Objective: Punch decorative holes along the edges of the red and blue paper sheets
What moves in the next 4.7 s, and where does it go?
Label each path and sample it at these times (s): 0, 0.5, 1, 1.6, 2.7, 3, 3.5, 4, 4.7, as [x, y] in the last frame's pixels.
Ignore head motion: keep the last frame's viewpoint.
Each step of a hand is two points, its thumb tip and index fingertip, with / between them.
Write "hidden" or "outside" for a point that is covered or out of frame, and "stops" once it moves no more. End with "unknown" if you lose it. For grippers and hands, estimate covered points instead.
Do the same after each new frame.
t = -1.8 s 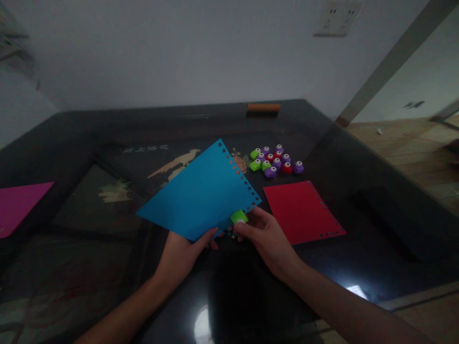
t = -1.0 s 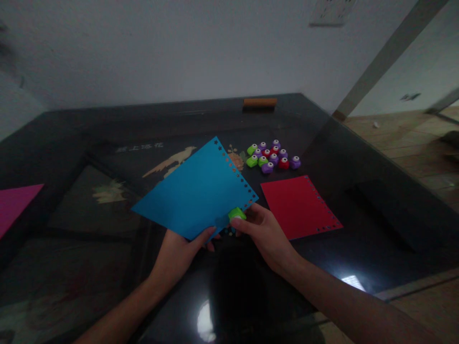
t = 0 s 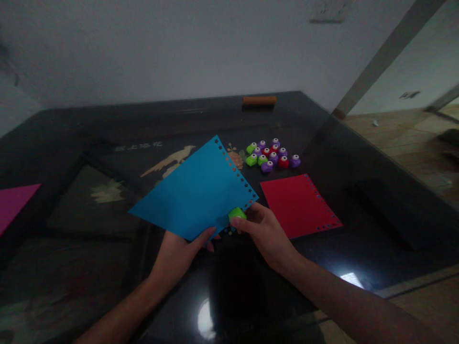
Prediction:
blue paper sheet: [197, 192] [197, 192] [197, 192] [196, 193] [187, 189] [175, 185] [167, 182] stops
green craft punch: [237, 217] [237, 215] [238, 215] [237, 216] [231, 216] [234, 211] [240, 204] [235, 210] [230, 225]
left hand: [213, 227]/[211, 240] [214, 227]/[211, 238] [214, 227]/[211, 242] [214, 229]/[211, 240] [208, 222]/[208, 236] [202, 217]/[203, 230] [198, 215]/[198, 232] stops
right hand: [230, 220]/[232, 207] [231, 221]/[232, 207] [231, 221]/[231, 206] [233, 220]/[232, 203] [226, 223]/[228, 211] [233, 214]/[230, 204] [247, 192]/[233, 200] [239, 202]/[229, 208] [230, 231]/[220, 213]

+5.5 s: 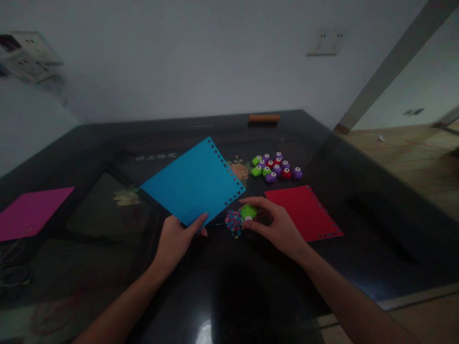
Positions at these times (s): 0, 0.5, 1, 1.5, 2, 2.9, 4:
blue paper sheet: [195, 183] [195, 183] [202, 188] [204, 188] [207, 190] [234, 206] [283, 193]
green craft punch: [248, 213] [250, 215] [297, 153] [299, 160] [294, 160] [299, 164] [299, 164]
left hand: [206, 215]/[202, 234] [205, 212]/[202, 226] [211, 215]/[206, 229] [211, 214]/[205, 231] [211, 218]/[207, 234] [227, 235]/[220, 247] [243, 240]/[248, 246]
right hand: [242, 225]/[239, 204] [244, 230]/[241, 207] [293, 160]/[291, 148] [296, 157]/[296, 154] [290, 159]/[290, 156] [264, 202]/[263, 202] [308, 190]/[305, 186]

